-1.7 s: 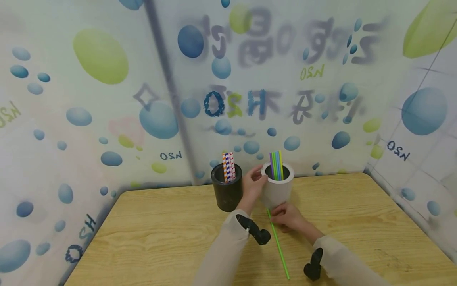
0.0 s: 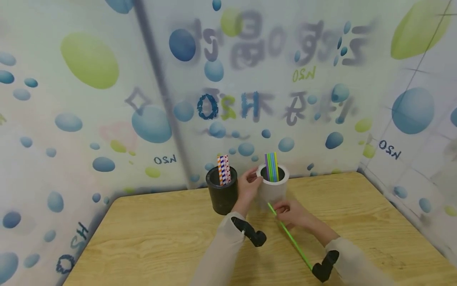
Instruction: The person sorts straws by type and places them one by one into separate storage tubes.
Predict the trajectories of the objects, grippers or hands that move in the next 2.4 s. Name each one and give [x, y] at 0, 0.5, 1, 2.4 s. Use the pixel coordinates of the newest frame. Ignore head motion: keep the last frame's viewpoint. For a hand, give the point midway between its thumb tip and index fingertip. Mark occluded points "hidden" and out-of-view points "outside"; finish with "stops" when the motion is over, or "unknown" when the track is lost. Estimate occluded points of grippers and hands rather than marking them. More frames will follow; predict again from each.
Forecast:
green plastic straw: [290, 236] [291, 175] [283, 151] [277, 166]
right hand: [272, 213] [282, 147] [281, 130] [276, 162]

